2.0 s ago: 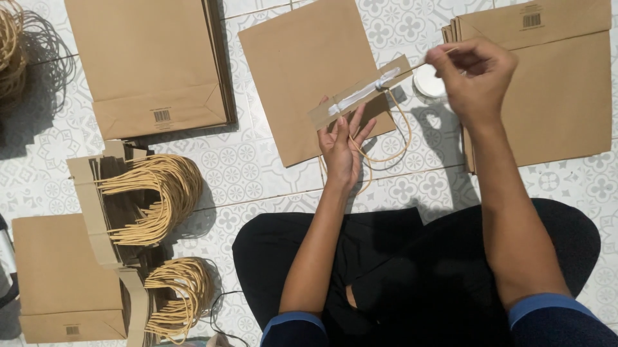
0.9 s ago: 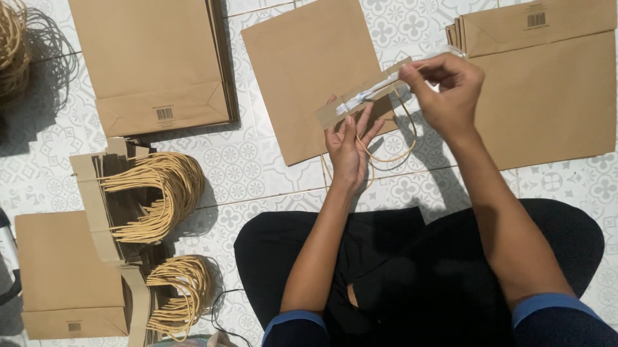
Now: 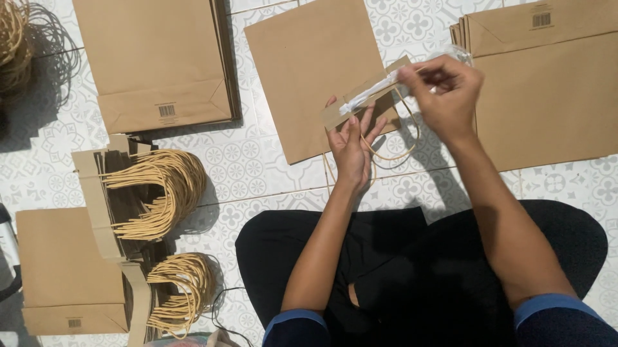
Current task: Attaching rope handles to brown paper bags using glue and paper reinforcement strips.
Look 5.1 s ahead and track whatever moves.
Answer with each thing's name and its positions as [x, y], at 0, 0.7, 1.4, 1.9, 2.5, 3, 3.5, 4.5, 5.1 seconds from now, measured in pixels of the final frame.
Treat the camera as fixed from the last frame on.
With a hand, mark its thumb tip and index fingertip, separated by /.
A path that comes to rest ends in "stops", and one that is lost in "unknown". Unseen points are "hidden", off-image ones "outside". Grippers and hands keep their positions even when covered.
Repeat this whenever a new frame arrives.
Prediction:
thin wooden glue brush: [400, 80] [386, 89] [386, 88] [389, 85] [388, 87] [388, 86] [400, 81] [402, 82] [401, 76]
right hand: [402, 72]/[410, 71] [390, 81]/[397, 80] [393, 86]/[398, 75] [401, 73]/[408, 66] [406, 69]/[412, 69] [400, 73]/[408, 74] [412, 66]/[420, 67] [413, 66]/[420, 67] [418, 66]/[425, 48]

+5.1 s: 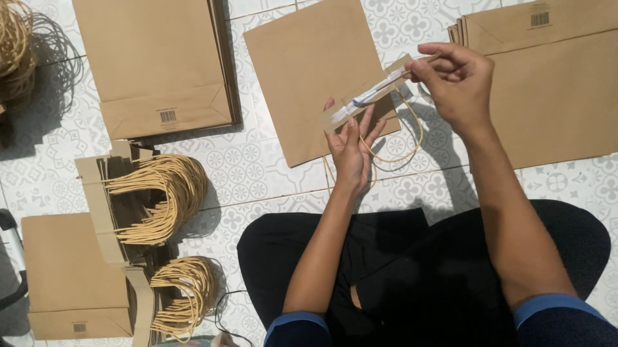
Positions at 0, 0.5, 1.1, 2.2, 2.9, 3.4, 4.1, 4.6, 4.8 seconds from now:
brown paper bag: [317, 78] [317, 78] [317, 78] [317, 78] [317, 78] [317, 78] [320, 74] [326, 51] [319, 49]
rope handle with paper strip: [379, 107] [379, 107] [376, 108] [374, 108] [366, 99] [424, 64] [442, 85] [439, 77] [438, 100]
thin wooden glue brush: [398, 77] [411, 72] [456, 51] [479, 39] [494, 50] stops
left hand: [352, 121]/[333, 100] [354, 121]/[334, 100] [351, 121]/[331, 101] [349, 122]/[328, 102] [333, 115]/[327, 101] [337, 145]/[324, 119] [320, 166]/[323, 154] [310, 117]/[311, 109] [297, 99]/[296, 89]
right hand: [415, 67]/[421, 49] [430, 59]/[438, 45] [476, 32]/[485, 31] [500, 18]/[510, 21] [406, 79]/[399, 82] [432, 75]/[424, 77] [449, 82]/[437, 83] [441, 89]/[436, 91] [436, 116]/[433, 119]

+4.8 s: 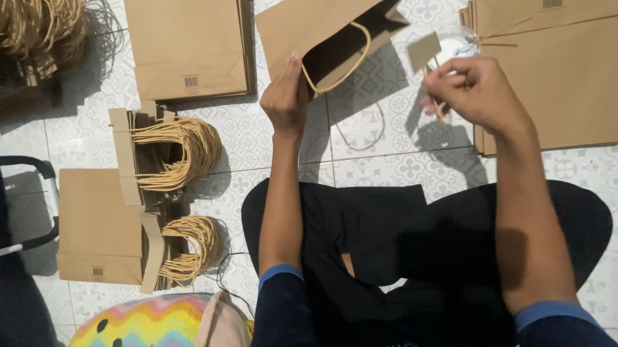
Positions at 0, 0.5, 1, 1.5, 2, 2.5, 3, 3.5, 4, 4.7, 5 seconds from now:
brown paper bag: [323, 24] [324, 28] [318, 35] [321, 37] [324, 38] [325, 38] [329, 37] [335, 36] stops
rope handle with paper strip: [430, 69] [370, 136] [378, 109] [389, 103] [383, 100] [381, 101] [366, 107] stops
left hand: [300, 68]/[298, 57] [304, 72]/[308, 59] [308, 79]/[311, 70] [320, 86]/[322, 76] [327, 92]/[329, 81] [329, 94]/[332, 83] [321, 96]/[326, 81] [322, 98]/[320, 80] stops
right hand: [427, 84]/[425, 89] [357, 157]/[358, 154] [354, 125]/[356, 120] [345, 119]/[348, 124] [347, 118]/[345, 118] [347, 120]/[353, 130] [381, 110]/[389, 103] [384, 113]/[385, 110] stops

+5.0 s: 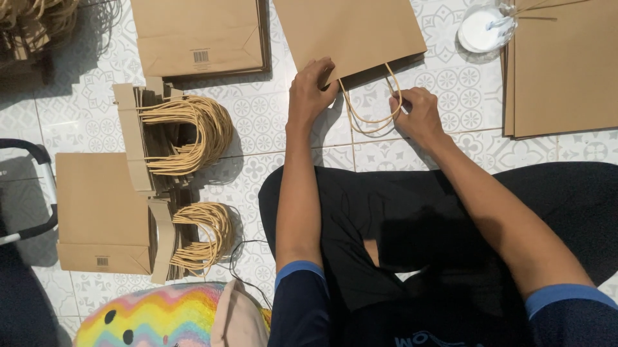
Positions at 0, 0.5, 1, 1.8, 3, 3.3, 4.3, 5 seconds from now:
brown paper bag: [348, 18] [346, 24] [349, 22] [373, 31] [385, 53] stops
rope handle with paper strip: [371, 99] [376, 140] stops
left hand: [334, 81]/[330, 64] [336, 93]/[335, 75] [337, 87]/[336, 72] [351, 98]/[356, 85] [341, 120]/[337, 101] [346, 128]/[351, 98] [356, 107]/[345, 95] [355, 115]/[352, 96]
right hand: [395, 101]/[397, 99] [411, 91]/[408, 89] [410, 79]/[405, 90] [376, 101]/[375, 83] [387, 126]/[399, 95] [385, 125]/[390, 98] [362, 106]/[360, 94] [367, 115]/[357, 100]

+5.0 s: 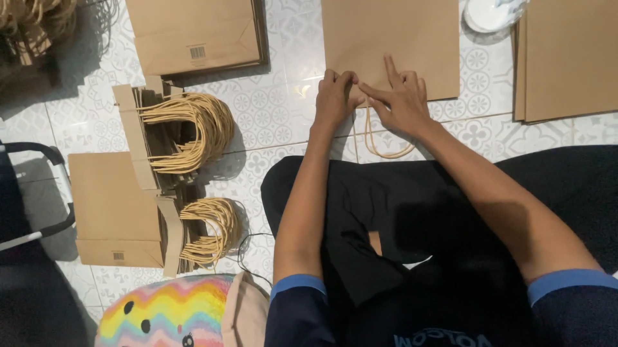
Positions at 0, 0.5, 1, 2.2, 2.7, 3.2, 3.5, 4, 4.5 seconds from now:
brown paper bag: [390, 37] [390, 37] [390, 37] [362, 24] stops
left hand: [360, 101]/[355, 82] [355, 94]/[350, 82] [350, 102]/[334, 89] [374, 105]/[381, 86] [372, 107]/[392, 83] [376, 106]/[390, 82] [395, 104]/[391, 89] [395, 108]/[392, 92] [386, 100]/[391, 89]
right hand: [371, 101]/[361, 86] [373, 122]/[376, 95] [387, 119]/[381, 88] [398, 102]/[391, 82] [409, 97]/[403, 77] [407, 104]/[396, 83] [427, 103]/[421, 78] [413, 104]/[397, 68] [417, 104]/[413, 82]

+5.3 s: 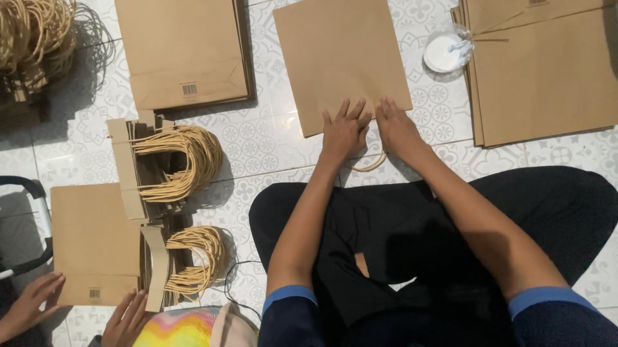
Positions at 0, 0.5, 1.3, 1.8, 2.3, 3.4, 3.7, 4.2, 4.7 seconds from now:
brown paper bag: [342, 62] [338, 55] [351, 50] [351, 50] [352, 50] [359, 75] [362, 31] [375, 94] [356, 93]
left hand: [365, 128]/[371, 114] [339, 132]/[337, 114] [332, 124]/[335, 107] [331, 131]/[332, 103] [320, 110]/[313, 102] [306, 112]/[305, 107] [296, 79]/[288, 70] [277, 86]/[278, 68] [306, 108]/[282, 83]
right hand: [388, 129]/[378, 105] [386, 127]/[379, 100] [342, 131]/[347, 106] [352, 122]/[354, 106] [404, 101]/[405, 94] [406, 96]/[414, 76] [429, 52]/[441, 34] [458, 42]/[438, 34] [418, 114]/[424, 79]

